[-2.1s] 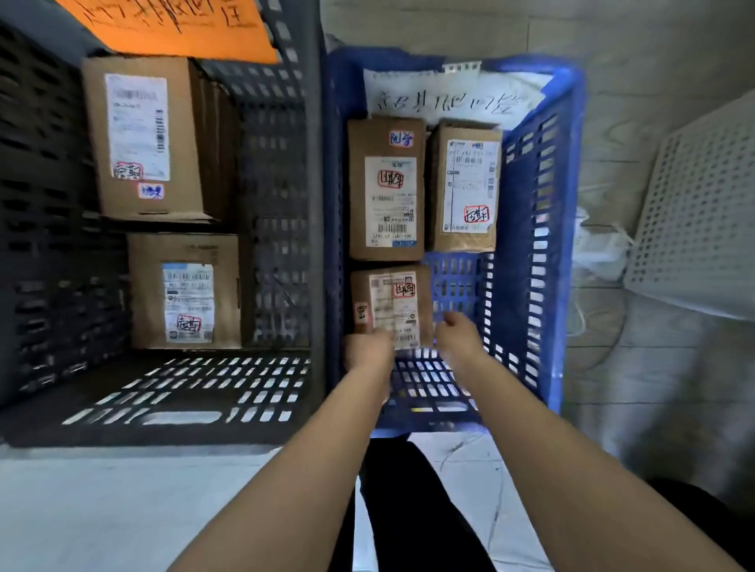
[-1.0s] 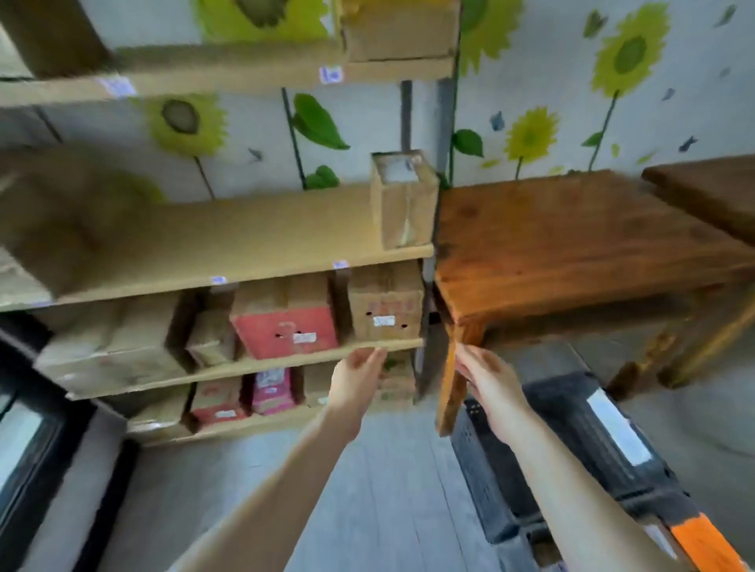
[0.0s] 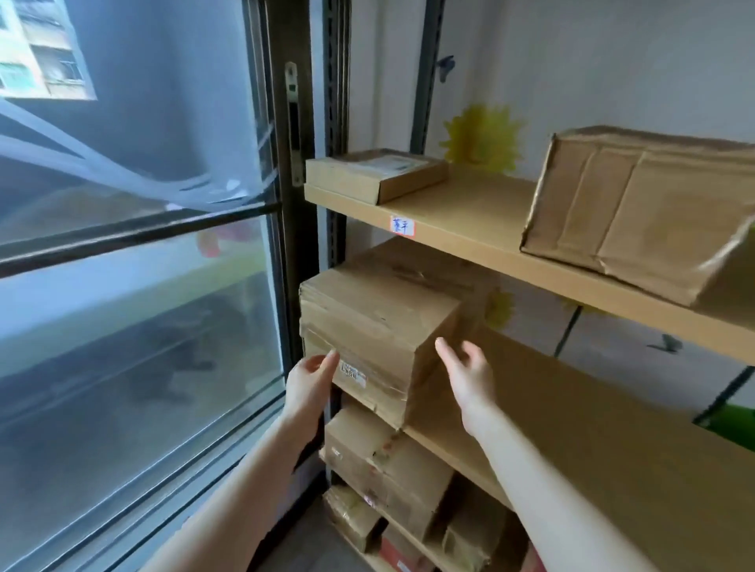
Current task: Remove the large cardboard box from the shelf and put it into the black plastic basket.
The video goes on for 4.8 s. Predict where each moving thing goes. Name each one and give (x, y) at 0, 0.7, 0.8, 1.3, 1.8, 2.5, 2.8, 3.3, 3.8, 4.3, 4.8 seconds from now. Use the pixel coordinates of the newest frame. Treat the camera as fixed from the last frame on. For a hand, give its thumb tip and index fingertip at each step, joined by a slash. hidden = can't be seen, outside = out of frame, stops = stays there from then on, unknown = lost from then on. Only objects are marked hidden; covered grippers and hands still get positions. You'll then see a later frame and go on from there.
large cardboard box labeled 0947: (389, 324) (426, 346) (422, 348) (440, 353) (447, 373) (479, 380) (474, 380) (431, 353) (439, 337) stops
left hand: (336, 350)/(336, 356) (311, 275)/(323, 271) (318, 278)/(328, 270) (329, 293)/(337, 312) (350, 322)/(361, 313) (349, 351)/(357, 353) (344, 352)/(353, 354) (322, 315)/(328, 305) (332, 293)/(332, 303) (314, 386)/(318, 391) (333, 424)/(329, 429)
right hand: (440, 337)/(458, 337) (454, 370)/(455, 368) (457, 400)/(454, 395) (456, 315)/(464, 326) (496, 424)/(484, 409) (536, 491)/(533, 460) (538, 478)/(531, 455) (441, 417)/(426, 415) (443, 393)/(427, 392) (418, 470)/(407, 459) (425, 492)/(441, 505)

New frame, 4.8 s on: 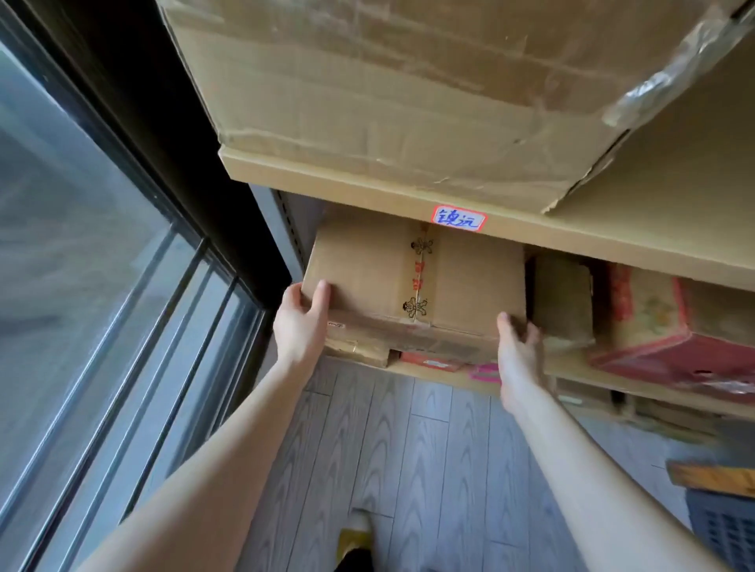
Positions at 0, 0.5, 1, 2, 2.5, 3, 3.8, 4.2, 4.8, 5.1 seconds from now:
large flat cardboard box with black printed symbols: (415, 287) (380, 342) (376, 346) (425, 355) (411, 366) (386, 436) outside outside outside outside
left hand: (320, 280)/(314, 288) (272, 457)/(304, 418) (269, 405)/(244, 452) (327, 438)/(326, 439) (281, 432)/(287, 465) (225, 516)/(209, 551) outside outside outside outside
right hand: (505, 312)/(519, 314) (493, 444)/(472, 437) (454, 402)/(448, 394) (570, 471)/(531, 441) (579, 495)/(570, 451) outside outside unknown

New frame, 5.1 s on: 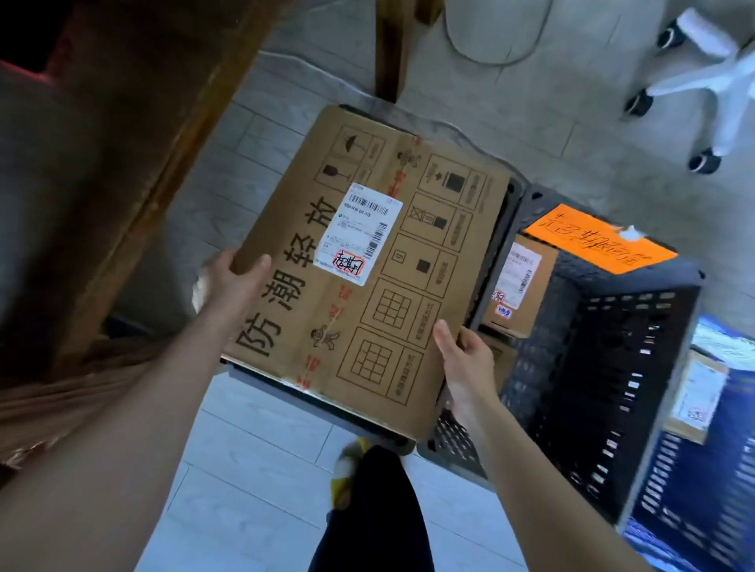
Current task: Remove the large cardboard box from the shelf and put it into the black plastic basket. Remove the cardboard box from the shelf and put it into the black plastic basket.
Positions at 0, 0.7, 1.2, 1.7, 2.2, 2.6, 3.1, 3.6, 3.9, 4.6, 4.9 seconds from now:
large flat cardboard box with black printed symbols: (368, 271) (387, 257) stops
left hand: (265, 252)/(246, 251) (305, 296)/(294, 294) outside unknown
right hand: (440, 321)/(434, 320) (380, 323)/(391, 313) outside unknown

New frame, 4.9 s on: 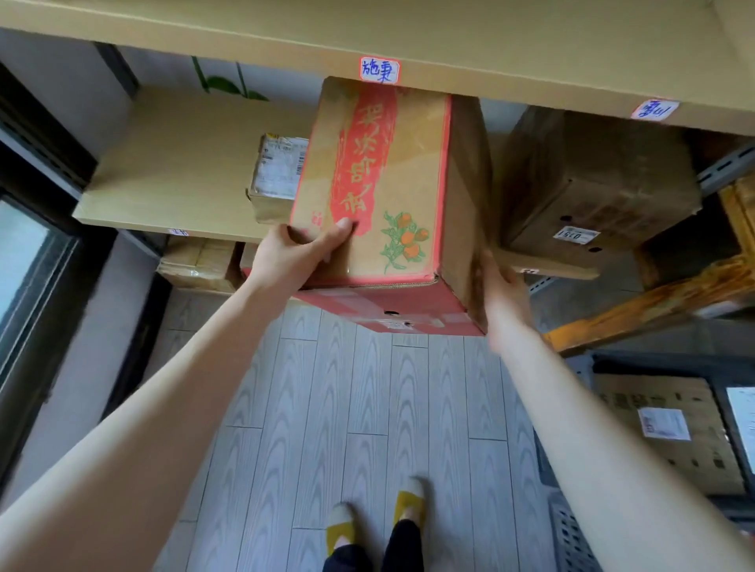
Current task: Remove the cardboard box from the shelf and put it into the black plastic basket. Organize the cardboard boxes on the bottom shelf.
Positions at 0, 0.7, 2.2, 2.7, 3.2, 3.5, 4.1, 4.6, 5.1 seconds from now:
cardboard box with red end panel: (392, 210) (434, 226) (439, 328) (726, 497) outside (732, 451) (725, 437) stops
left hand: (350, 223)/(325, 252) (359, 254)/(357, 249) (326, 301)/(303, 319) (688, 412)/(639, 392) outside/(745, 361) (711, 401)/(692, 372) (745, 396)/(712, 375) (667, 361)/(615, 331) (561, 235)/(521, 225)
right hand: (480, 249)/(476, 258) (530, 269)/(528, 260) (513, 389)/(501, 395) unknown

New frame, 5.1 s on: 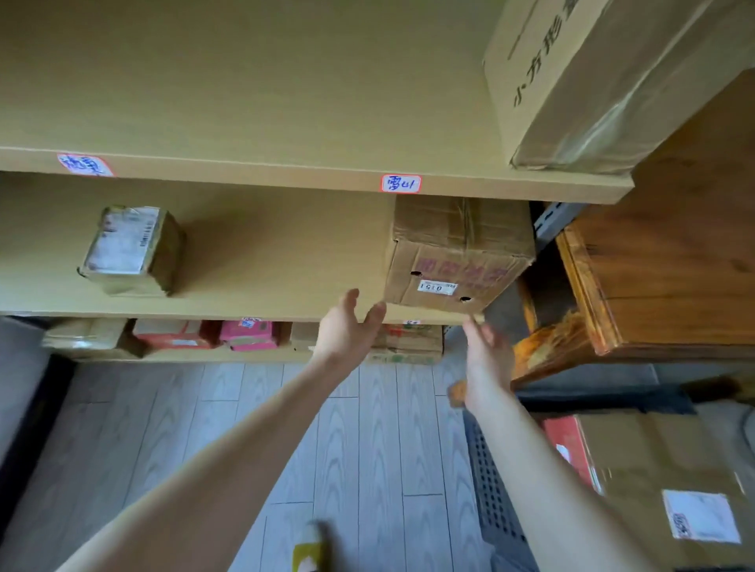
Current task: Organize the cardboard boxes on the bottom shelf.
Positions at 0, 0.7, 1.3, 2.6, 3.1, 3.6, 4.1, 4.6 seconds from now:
cardboard box with purple print and air holes: (458, 254) (416, 256) (291, 271) (334, 294) (410, 275) (460, 245) (440, 326) (440, 326)
left hand: (381, 300)/(355, 287) (354, 239)/(360, 244) (277, 301)/(284, 283) (271, 334)/(260, 351) (345, 280)/(343, 278) (413, 208)/(405, 220) (374, 320)/(386, 323) (372, 343)/(367, 350)
right hand: (467, 316)/(467, 335) (460, 252)/(468, 264) (396, 316)/(404, 314) (408, 339)/(405, 362) (470, 348)/(453, 345) (516, 270)/(497, 279) (481, 333)/(467, 337) (431, 346)/(436, 353)

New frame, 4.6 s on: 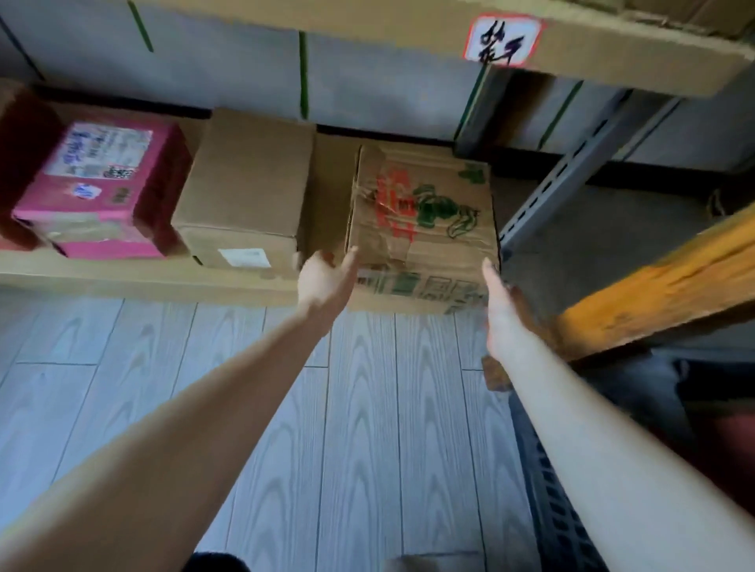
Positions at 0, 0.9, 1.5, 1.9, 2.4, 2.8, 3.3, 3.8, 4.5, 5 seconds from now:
cardboard box with green and red print: (422, 226) (400, 233) (422, 239) (417, 237) (424, 227) stops
plain brown cardboard box with white labels: (245, 192) (245, 192) (245, 192) (245, 192) (245, 192) (242, 202) (211, 213) (218, 237) (182, 301) hidden
left hand: (355, 242)/(344, 265) (343, 223)/(351, 251) (358, 285)/(350, 298) (354, 262)/(341, 269) (326, 267)/(322, 270) (173, 221)/(170, 226) (165, 197)/(178, 227) (182, 246)/(186, 266) (130, 316)/(135, 320) unknown
right hand: (480, 252)/(479, 281) (454, 237)/(416, 247) (511, 271)/(477, 263) (488, 292)/(463, 298) (421, 301)/(410, 297) (282, 202)/(307, 194) (291, 243)/(293, 224) (296, 240)/(295, 234) (280, 274)/(252, 311) unknown

